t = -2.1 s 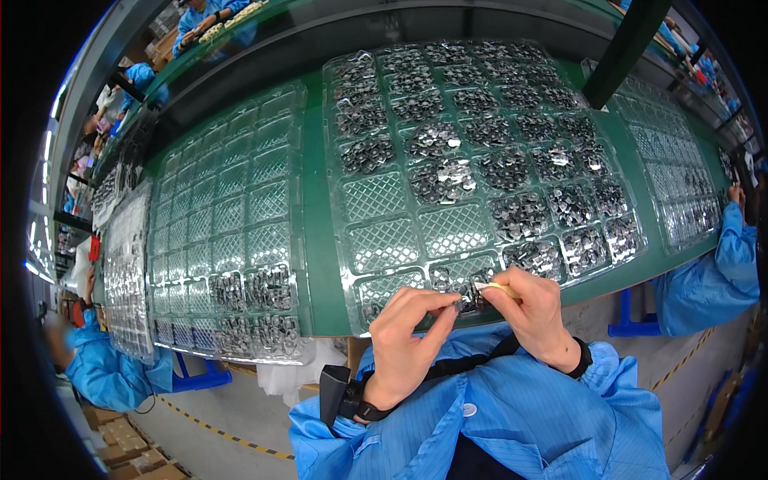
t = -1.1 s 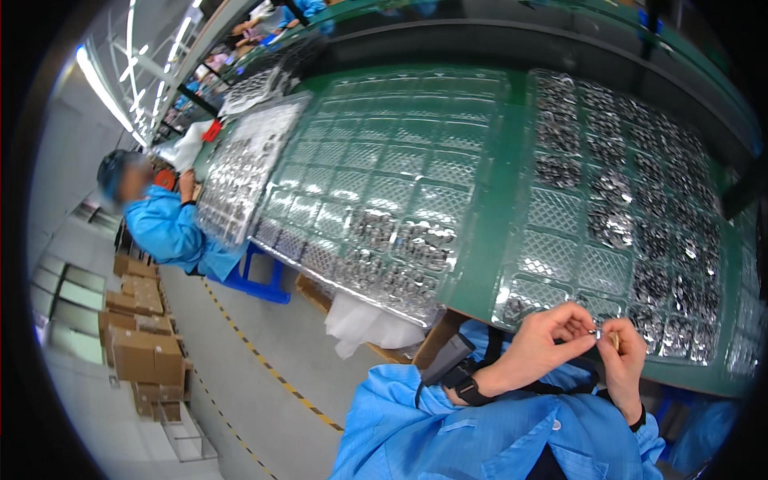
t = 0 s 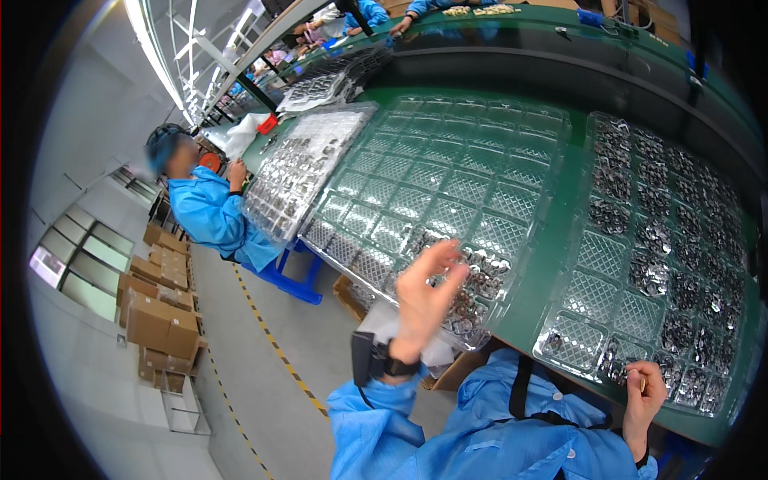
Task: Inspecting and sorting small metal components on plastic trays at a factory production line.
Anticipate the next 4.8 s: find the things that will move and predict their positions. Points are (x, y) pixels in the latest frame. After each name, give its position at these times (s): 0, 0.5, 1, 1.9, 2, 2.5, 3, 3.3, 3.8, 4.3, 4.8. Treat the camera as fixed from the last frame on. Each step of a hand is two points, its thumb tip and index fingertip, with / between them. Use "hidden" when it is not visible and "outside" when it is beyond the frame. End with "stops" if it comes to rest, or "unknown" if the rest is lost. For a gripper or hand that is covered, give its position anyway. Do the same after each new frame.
small yellow-handled knife: (642, 384) (641, 382) (632, 382) (640, 378) (641, 378) (642, 376) (642, 382) (638, 385) (655, 402) (653, 401) (638, 395)
small metal component: (461, 258) (393, 227) hidden hidden hidden hidden hidden hidden hidden hidden hidden
small metal component: (554, 343) (554, 343) (554, 343) (562, 337) (516, 291) (390, 221) hidden hidden hidden hidden hidden
left hand: (466, 272)/(457, 248) (395, 231)/(389, 221) (427, 243)/(425, 232) (552, 341)/(554, 328) (514, 298)/(512, 283) (387, 225)/(388, 215) (388, 227)/(388, 218) (376, 227)/(375, 218) (597, 356)/(615, 347) (603, 355)/(618, 344) (598, 354)/(603, 342)
right hand: (632, 367)/(630, 370) (631, 364)/(629, 367) (617, 369)/(620, 365) (629, 363)/(627, 366) (629, 364)/(627, 367) (630, 360)/(628, 364) (632, 366)/(630, 369) (626, 365)/(627, 364) (645, 383)/(646, 378) (645, 382)/(646, 377) (628, 380)/(632, 372)

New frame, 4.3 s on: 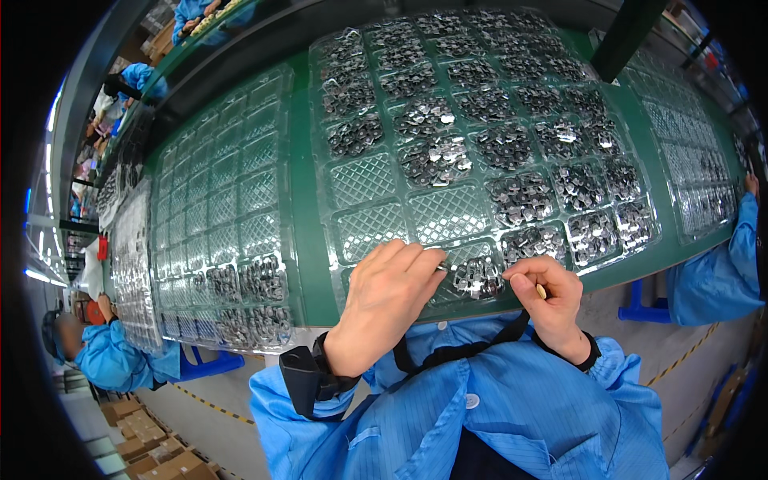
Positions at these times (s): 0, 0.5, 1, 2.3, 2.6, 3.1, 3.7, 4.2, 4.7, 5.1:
small yellow-handled knife: (540, 290) (513, 295) (497, 298) (492, 331) (481, 320) (490, 312) (498, 310) (485, 300) (467, 305) (483, 307)
small metal component: (442, 269) (434, 272) (428, 277) (458, 311) (448, 306) (462, 313) (460, 313) (447, 307) (438, 310) (457, 320)
left hand: (434, 277)/(441, 258) (429, 279)/(426, 265) (420, 274)/(418, 265) (449, 319)/(452, 292) (455, 322)/(455, 272) (449, 323)/(461, 294) (454, 320)/(465, 306) (444, 311)/(456, 298) (436, 314)/(442, 301) (454, 326)/(459, 312)
right hand: (512, 277)/(509, 271) (486, 287)/(485, 276) (475, 293)/(472, 281) (462, 324)/(471, 312) (458, 318)/(465, 305) (460, 326)/(474, 303) (466, 316)/(470, 306) (473, 309)/(482, 294) (458, 314)/(473, 306) (461, 320)/(466, 300)

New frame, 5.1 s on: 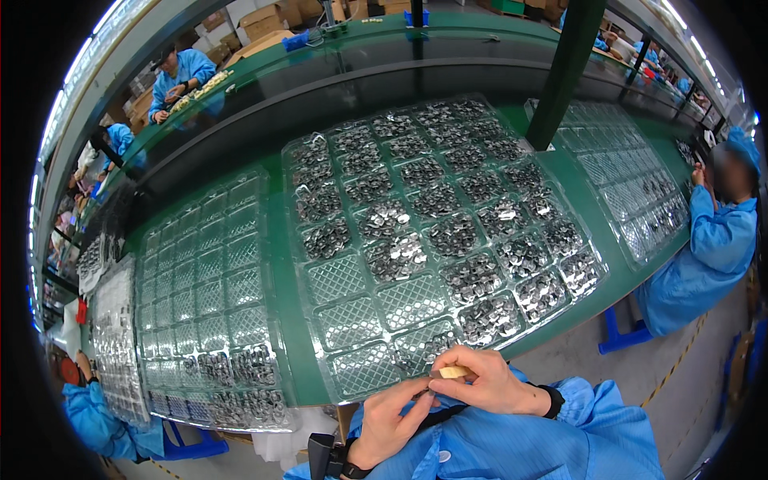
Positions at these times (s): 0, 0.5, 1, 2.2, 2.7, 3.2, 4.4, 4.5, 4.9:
small yellow-handled knife: (451, 372) (454, 371) (464, 365) (472, 347) (459, 369) (486, 368) (451, 361) stops
small metal component: (431, 386) (434, 384) (441, 387) (198, 366) hidden hidden hidden hidden hidden
left hand: (429, 392)/(432, 380) (435, 391)/(438, 376) (431, 387)/(450, 375) (202, 374)/(192, 366) (225, 389)/(214, 380) (411, 367)/(411, 342) (418, 391)/(424, 385) (417, 388)/(426, 384) (420, 387)/(423, 379)
right hand: (434, 386)/(436, 369) (439, 382)/(441, 366) (445, 376)/(446, 363) (451, 350)/(455, 350) (439, 373)/(437, 367) (465, 369)/(464, 363) (434, 370)/(438, 378) stops

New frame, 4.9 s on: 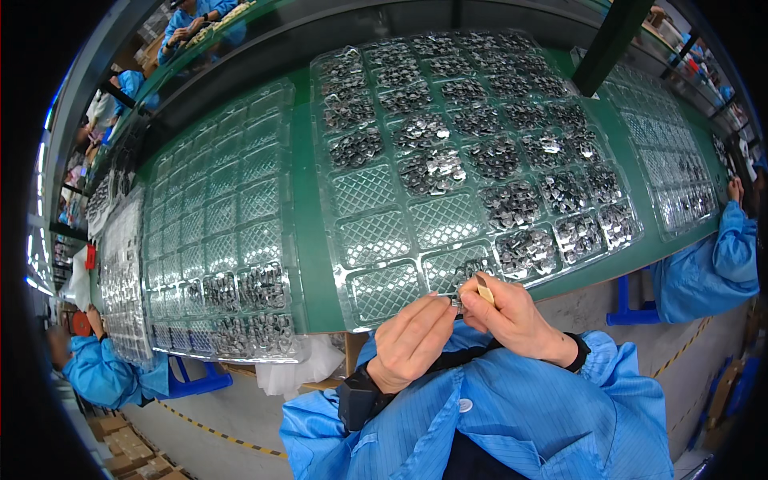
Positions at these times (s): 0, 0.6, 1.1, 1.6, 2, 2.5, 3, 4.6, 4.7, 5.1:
small yellow-handled knife: (485, 292) (483, 294) (516, 271) (513, 273) (513, 290) (533, 291) (552, 292) (516, 273) stops
small metal component: (457, 304) (450, 301) (187, 307) (198, 296) hidden hidden hidden hidden hidden hidden
left hand: (444, 318)/(451, 308) (438, 319)/(439, 309) (190, 314)/(183, 310) (194, 300)/(193, 299) (183, 309)/(177, 307) (465, 289)/(480, 272) (461, 279)/(477, 265) (475, 290)/(474, 279) (474, 290)/(472, 278) (472, 283)/(470, 271)
right hand: (464, 296)/(467, 306) (459, 298)/(454, 300) (492, 264)/(492, 281) (488, 266)/(486, 282) (483, 285)/(479, 292) (532, 279)/(526, 287) (523, 281)/(517, 285) (488, 274)/(483, 275) (485, 275)/(483, 276) (485, 274)/(483, 269)

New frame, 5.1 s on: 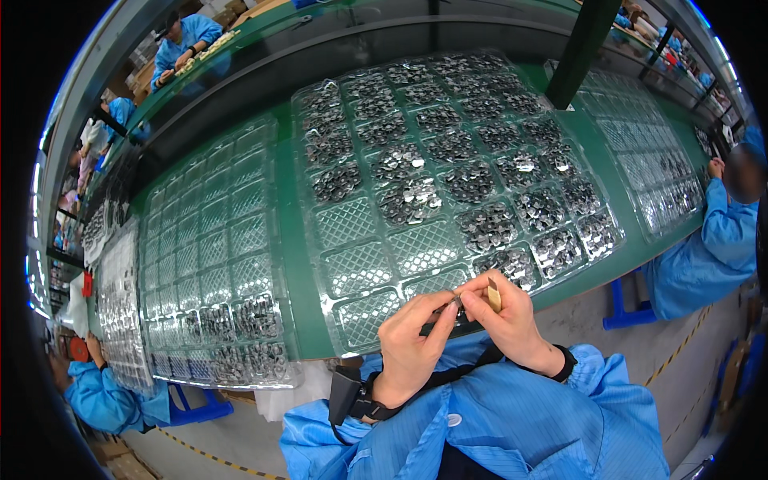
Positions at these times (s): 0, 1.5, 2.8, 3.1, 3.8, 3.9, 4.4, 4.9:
small yellow-handled knife: (494, 296) (482, 287) (471, 303) stops
right hand: (464, 297)/(463, 292) (469, 294)/(478, 290) (460, 310)/(475, 302) (460, 309)/(474, 303) (457, 307)/(472, 302) (460, 303)/(474, 299) (458, 309)/(472, 305) (456, 309)/(470, 306)

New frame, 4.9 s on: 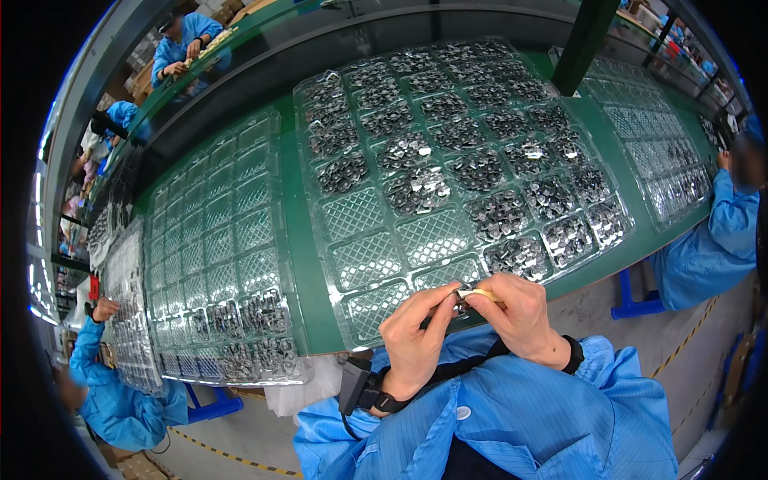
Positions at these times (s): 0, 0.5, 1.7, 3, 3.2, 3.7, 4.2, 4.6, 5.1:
small yellow-handled knife: (480, 293) (487, 279) (498, 275) (511, 271) (513, 277) (521, 286) (524, 290) (504, 296) (497, 310)
small metal component: (458, 293) (459, 292) (468, 285) (197, 323) hidden hidden hidden hidden hidden
left hand: (451, 298)/(451, 283) (452, 299)/(450, 284) (458, 296)/(455, 284) (199, 325)/(194, 324) (199, 325)/(193, 322) (375, 311)/(374, 301) (459, 301)/(473, 277) (449, 301)/(452, 290) (458, 307)/(455, 292)
right hand: (467, 300)/(482, 297) (468, 286)/(478, 281) (472, 275)/(481, 279) (493, 266)/(500, 277) (491, 271)/(497, 281) (494, 282)/(500, 286) (499, 288)/(505, 287) (483, 297)/(487, 287) (471, 308)/(480, 295)

